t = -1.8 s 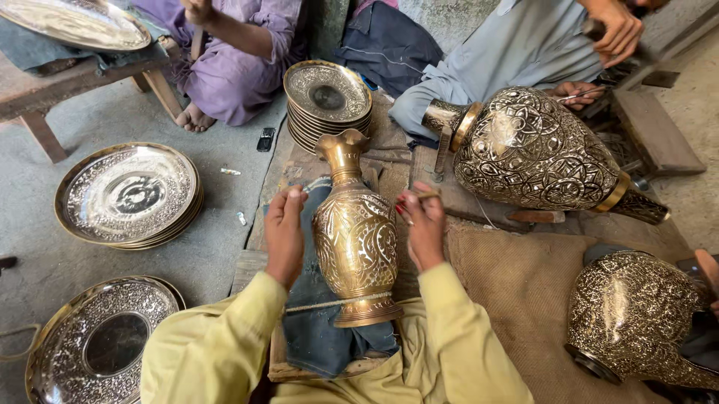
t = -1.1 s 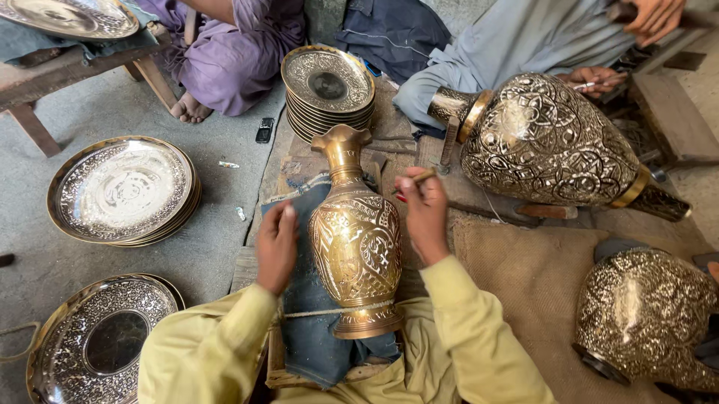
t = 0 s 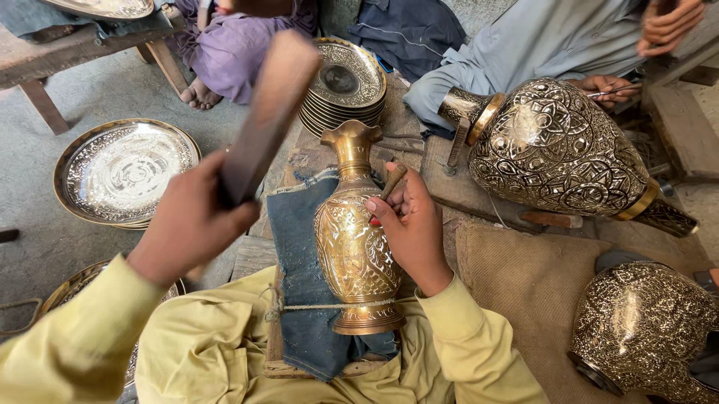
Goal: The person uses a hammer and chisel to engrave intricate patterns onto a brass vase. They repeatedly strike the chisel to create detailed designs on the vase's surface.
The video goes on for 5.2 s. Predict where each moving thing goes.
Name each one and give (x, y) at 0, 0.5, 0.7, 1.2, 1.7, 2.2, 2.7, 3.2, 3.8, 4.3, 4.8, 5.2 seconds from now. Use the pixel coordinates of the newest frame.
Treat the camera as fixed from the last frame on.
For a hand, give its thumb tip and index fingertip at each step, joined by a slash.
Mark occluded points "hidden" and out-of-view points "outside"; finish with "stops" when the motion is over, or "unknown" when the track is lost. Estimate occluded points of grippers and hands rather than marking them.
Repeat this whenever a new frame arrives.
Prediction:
small metal chisel: (388, 189) (390, 191) (391, 190) (394, 190) (394, 190) (395, 192) (395, 193) (397, 192) (397, 194) stops
wooden hammering stick: (245, 163) (284, 149) (277, 147) (304, 133) (280, 143) (239, 137) (253, 137) (302, 125) (251, 130) (263, 126) (289, 123) (260, 121)
left hand: (251, 211)/(242, 171) (297, 149)/(325, 115) (291, 150)/(310, 130) (294, 148)/(317, 111) (293, 137)/(309, 123) (301, 140)/(310, 133) (300, 138)/(311, 126) (306, 135)/(333, 106) (313, 136)/(318, 130) (320, 130)/(331, 121) (328, 126)/(339, 115) (331, 129)/(329, 125)
right hand: (369, 200)/(386, 164) (373, 200)/(386, 178) (373, 200)/(386, 177) (376, 201)/(389, 177) (378, 200)/(391, 178) (375, 201)/(390, 185) (374, 203)/(391, 186) (377, 202)/(394, 184) (378, 202)/(395, 188) stops

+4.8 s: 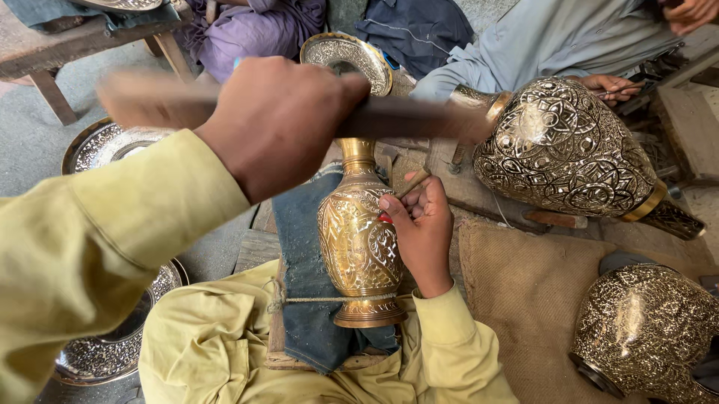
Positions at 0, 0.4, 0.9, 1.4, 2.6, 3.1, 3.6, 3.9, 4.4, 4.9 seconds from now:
small metal chisel: (406, 191) (405, 191) (408, 193) (410, 194) (375, 190) stops
wooden hammering stick: (294, 112) (264, 110) (283, 114) (322, 118) (242, 230) (243, 156) (213, 188) (259, 175) (220, 190) (256, 174)
left hand: (332, 120)/(343, 109) (335, 123)/(332, 119) (337, 126)/(342, 118) (345, 129)/(356, 119) (241, 239)/(261, 194) (245, 172)/(260, 111) (237, 178)/(274, 133) (259, 185)/(283, 126) (239, 183)/(272, 137) (252, 188)/(272, 127)
right hand: (383, 197)/(402, 182) (383, 197)/(402, 185) (386, 199)/(404, 184) (389, 199)/(408, 186) (358, 203)/(367, 185) stops

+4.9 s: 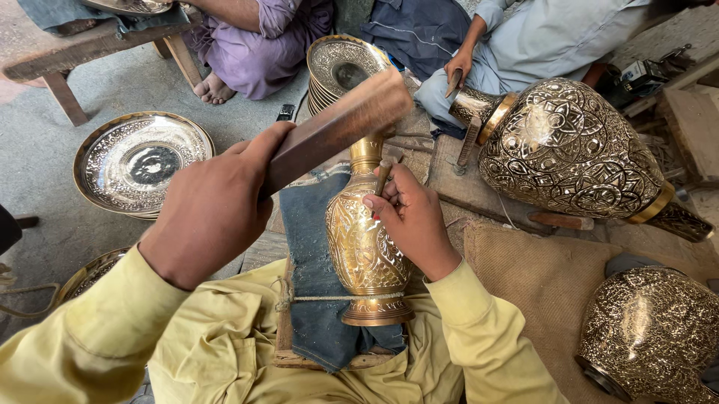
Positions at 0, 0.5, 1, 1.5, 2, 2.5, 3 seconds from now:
small metal chisel: (380, 185) (378, 186) (377, 185) (377, 184) (375, 183) (379, 188) (427, 182)
wooden hammering stick: (270, 171) (233, 186) (251, 173) (260, 170) (254, 175) (263, 203) (311, 217)
left hand: (265, 184)/(286, 124) (249, 181)/(279, 143) (255, 178)/(279, 135) (264, 183)/(280, 127) (257, 189)/(274, 138) (259, 208)/(283, 166) (330, 209)/(330, 202)
right hand: (367, 197)/(375, 180) (364, 198)/(375, 183) (363, 197)/(373, 178) (363, 199)/(370, 172) (363, 198)/(368, 175) (378, 199)/(382, 177) (415, 182)/(417, 172)

